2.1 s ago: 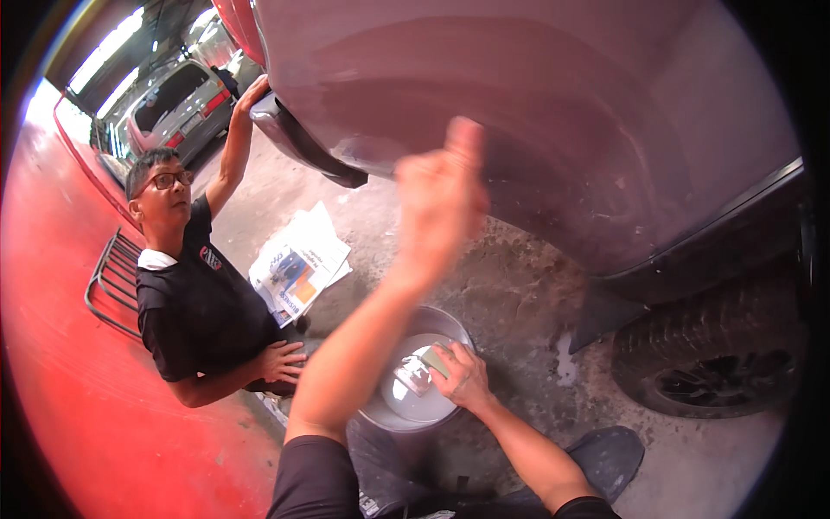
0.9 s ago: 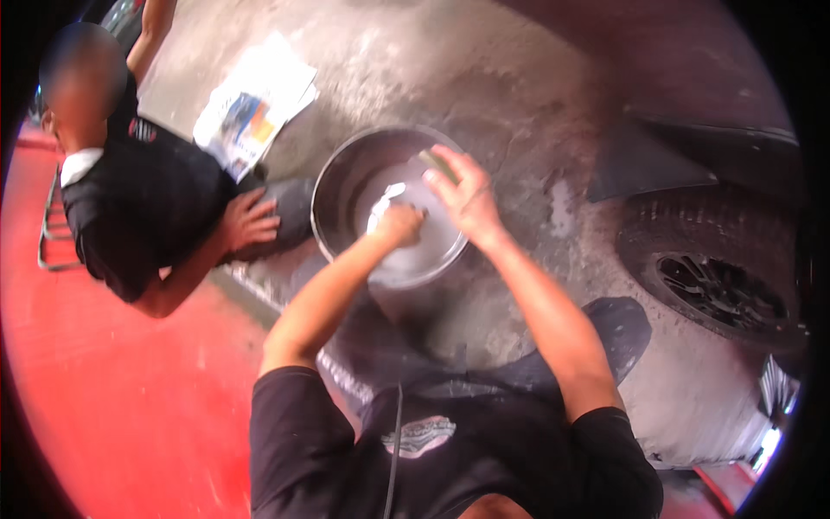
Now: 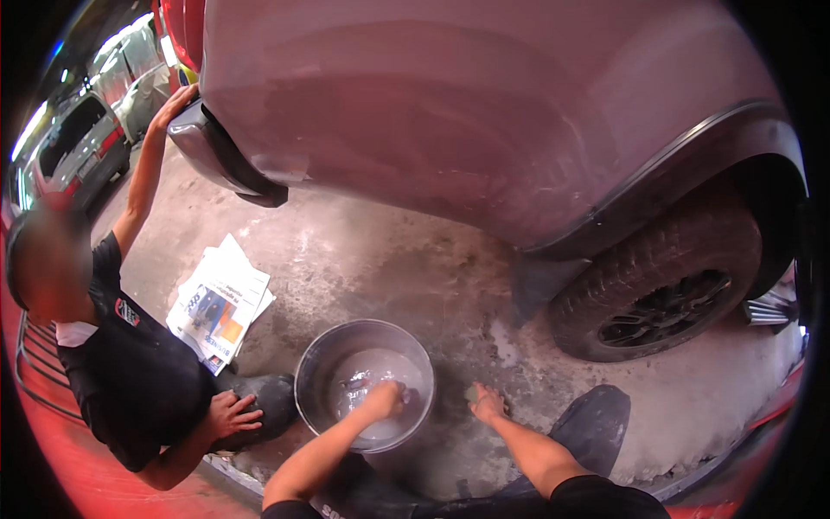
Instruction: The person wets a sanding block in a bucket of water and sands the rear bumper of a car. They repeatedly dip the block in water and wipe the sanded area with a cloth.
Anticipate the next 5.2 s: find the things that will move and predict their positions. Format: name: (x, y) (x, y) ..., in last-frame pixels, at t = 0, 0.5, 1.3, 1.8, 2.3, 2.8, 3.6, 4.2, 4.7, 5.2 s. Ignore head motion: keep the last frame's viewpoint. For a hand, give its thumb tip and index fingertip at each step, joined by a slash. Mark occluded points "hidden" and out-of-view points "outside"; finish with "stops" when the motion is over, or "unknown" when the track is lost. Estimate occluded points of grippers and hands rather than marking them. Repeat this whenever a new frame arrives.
purple cloth: (406, 394) (373, 384) (398, 399) (378, 389) (386, 371) (371, 396) (373, 396) (402, 328) (343, 209) (356, 45)
sanding block: (475, 393) (476, 400) (477, 412) stops
left hand: (400, 405)/(401, 399) (360, 382)/(366, 359) (373, 387)/(376, 365) (385, 387)/(387, 385) (372, 403)/(369, 365) (368, 388)/(367, 378) (381, 398)/(378, 394) (403, 343)/(394, 327) (331, 219)/(312, 197) (360, 51)/(335, 52)
right hand: (469, 396)/(477, 375) (359, 350)/(350, 368) (385, 402)/(371, 394) (378, 393)/(380, 395) (388, 388)/(383, 384) (376, 407)/(382, 405) (382, 395)/(378, 381) (414, 348)/(420, 347) (400, 367)/(397, 343) (389, 377)/(384, 358)

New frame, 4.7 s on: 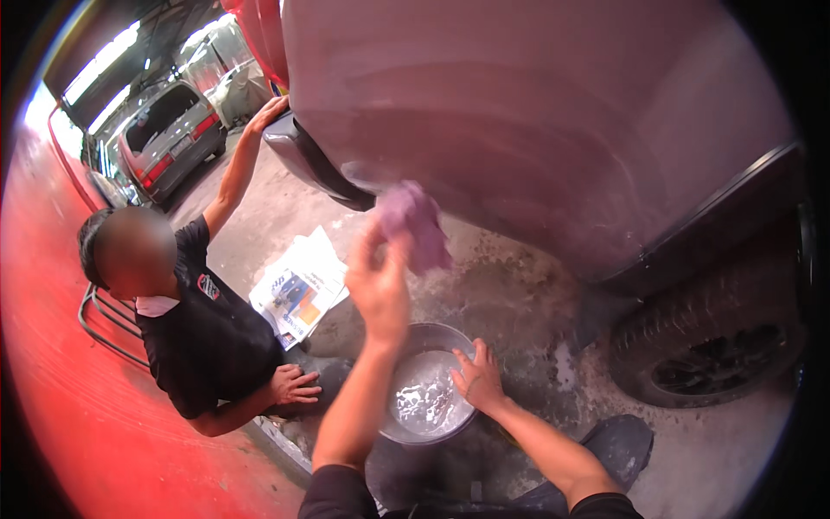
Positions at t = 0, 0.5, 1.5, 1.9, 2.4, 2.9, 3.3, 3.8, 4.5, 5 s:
purple cloth: (414, 226) (418, 81) (445, 134) (624, 258) (376, 111) (658, 244) (415, 174) (637, 236) (403, 143) (642, 254)
left hand: (401, 235)/(388, 213) (421, 88)/(400, 88) (439, 142)/(422, 107) (602, 273)/(616, 237) (380, 116)/(365, 100) (633, 267)/(652, 226) (428, 191)/(402, 167) (617, 266)/(629, 226) (403, 147)/(383, 130) (620, 270)/(636, 236)
right hand: (457, 372)/(459, 350) (444, 380)/(445, 361) (450, 381)/(447, 365) (459, 375)/(472, 349) (460, 378)/(454, 361) (455, 380)/(465, 347) (463, 379)/(457, 363) (452, 372)/(465, 345) (462, 377)/(456, 362) (451, 372)/(466, 339)

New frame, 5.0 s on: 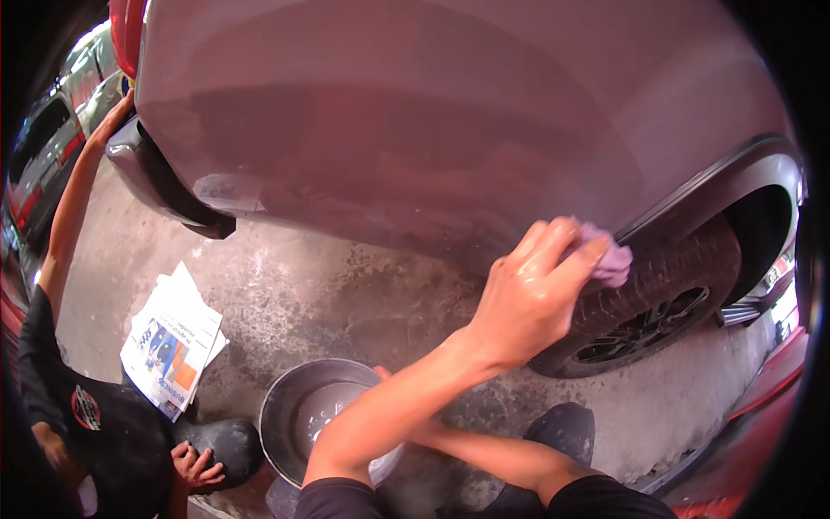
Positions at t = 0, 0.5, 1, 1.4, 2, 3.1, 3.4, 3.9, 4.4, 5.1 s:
purple cloth: (602, 256) (385, 249) (476, 292) (524, 281) (546, 333) (335, 157) (426, 194) (500, 268) (367, 69) (353, 444)
left hand: (572, 275)/(597, 238) (380, 266)/(358, 228) (464, 306)/(458, 265) (512, 289)/(490, 204) (507, 353)/(518, 315) (392, 177)/(328, 135) (422, 221)/(408, 178) (520, 275)/(524, 264) (415, 96)/(387, 32) (346, 443)/(344, 430)
right hand: (368, 410)/(372, 369) (373, 406)/(364, 386) (367, 411)/(367, 378) (366, 407)/(375, 366) (375, 412)/(363, 396) (383, 407)/(375, 387) (395, 399)/(388, 378) (396, 395)/(387, 378) (387, 395)/(376, 380) (441, 399)/(434, 376)

